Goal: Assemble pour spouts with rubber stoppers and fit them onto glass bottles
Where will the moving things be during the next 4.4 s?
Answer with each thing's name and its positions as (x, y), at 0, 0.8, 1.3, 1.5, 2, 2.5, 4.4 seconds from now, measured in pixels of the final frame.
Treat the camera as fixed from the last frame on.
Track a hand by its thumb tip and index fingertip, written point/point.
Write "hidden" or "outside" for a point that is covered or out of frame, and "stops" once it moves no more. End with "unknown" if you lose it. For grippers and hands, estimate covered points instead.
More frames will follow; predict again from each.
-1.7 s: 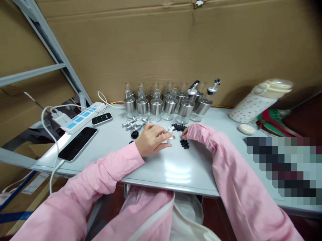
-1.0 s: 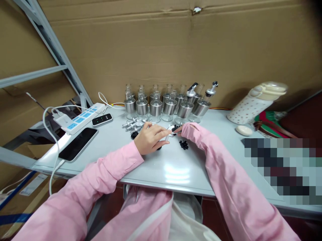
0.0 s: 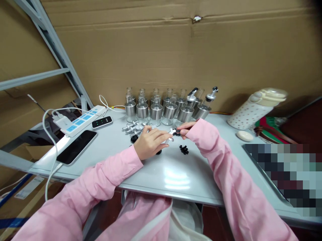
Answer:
silver pour spout: (172, 133) (173, 134) (173, 136) (173, 135) (184, 124) (179, 126) (167, 134)
left hand: (170, 145)/(171, 137) (170, 145)/(172, 137) (171, 147)/(173, 138) (171, 146)/(175, 137) (139, 120)/(142, 118) (139, 127)/(142, 125) (157, 140)/(158, 141)
right hand: (177, 130)/(175, 130) (178, 129)/(168, 130) (177, 129)/(169, 134) (177, 128)/(168, 132) (188, 118)/(179, 122) (184, 124)/(179, 123) (169, 129)/(169, 129)

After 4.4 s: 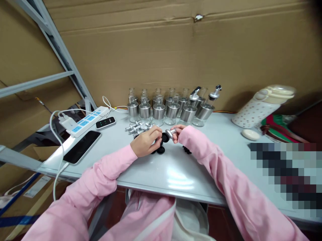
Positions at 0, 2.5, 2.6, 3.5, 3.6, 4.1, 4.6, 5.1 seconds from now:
silver pour spout: (171, 133) hidden (173, 132) (166, 138) (166, 138) (163, 146) stops
left hand: (160, 139)/(161, 141) (164, 141)/(169, 140) (164, 139)/(166, 134) (164, 140)/(164, 132) (164, 140)/(164, 132) (162, 147)/(161, 140) (161, 148)/(159, 142) (161, 148)/(160, 143)

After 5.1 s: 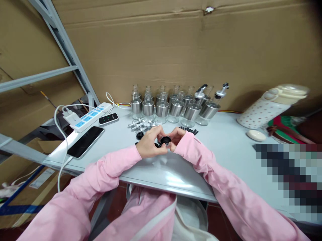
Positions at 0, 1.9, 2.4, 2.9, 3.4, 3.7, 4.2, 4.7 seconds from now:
silver pour spout: (167, 144) (170, 131) (171, 141) (170, 143) stops
round black rubber stopper: (166, 140) hidden (161, 146) (161, 146) (161, 145) stops
black spout lever: hidden (197, 132) (177, 142) (178, 147) (175, 143) stops
left hand: (164, 146)/(163, 140) (168, 144)/(173, 138) (166, 145)/(175, 141) (170, 148)/(171, 142) (170, 147)/(170, 143) (169, 144)/(168, 139) (172, 147)/(169, 141) (172, 148)/(169, 141)
right hand: (165, 145)/(169, 140) (191, 128)/(192, 130) (183, 141)/(181, 142) (182, 143)/(180, 144) (178, 142)/(177, 142) (176, 138)/(176, 136) (176, 137)/(175, 137) (176, 142)/(177, 137)

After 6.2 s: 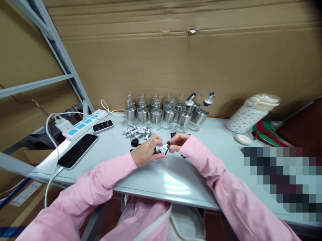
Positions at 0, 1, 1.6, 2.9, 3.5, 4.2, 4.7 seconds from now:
left hand: (166, 157)/(162, 147) (166, 159)/(162, 145) (166, 158)/(161, 147) (168, 163)/(159, 148) stops
right hand: (169, 147)/(171, 143) (168, 147)/(171, 143) (168, 148)/(170, 145) (167, 147)/(160, 143) (167, 152)/(162, 146) stops

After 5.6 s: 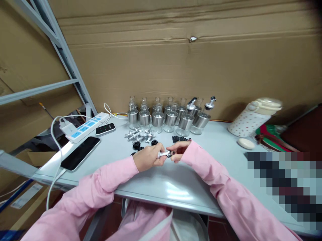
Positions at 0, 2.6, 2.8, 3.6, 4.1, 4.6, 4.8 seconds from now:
silver pour spout: (163, 155) hidden (189, 127) (180, 133) (179, 132) (176, 133) (176, 134)
black spout lever: (170, 155) hidden (196, 126) (190, 128) (184, 126) (181, 129) (180, 131)
glass bottle with steel sleeve: (171, 118) hidden (176, 145) (171, 153) stops
left hand: (164, 158)/(163, 154) (167, 159)/(167, 142) (162, 161)/(163, 155) (172, 166)/(167, 150) stops

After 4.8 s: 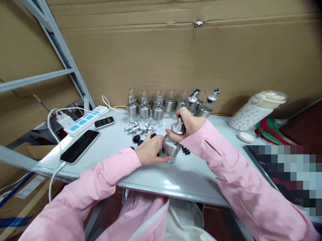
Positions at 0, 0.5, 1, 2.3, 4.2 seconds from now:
silver pour spout: (178, 127) (178, 128) (186, 114) (177, 97) (177, 97)
black spout lever: (182, 123) (183, 123) (190, 104) (179, 91) (179, 91)
glass bottle with steel sleeve: (172, 147) (171, 146) (176, 135) (172, 113) (172, 113)
left hand: (172, 158)/(166, 144) (172, 158)/(168, 141) (171, 154)/(165, 141) (163, 148)/(162, 145) (163, 147)/(163, 144)
right hand: (165, 130)/(174, 119) (165, 133)/(176, 114) (176, 126)/(182, 125) (189, 123)/(190, 121) (186, 116)/(212, 100)

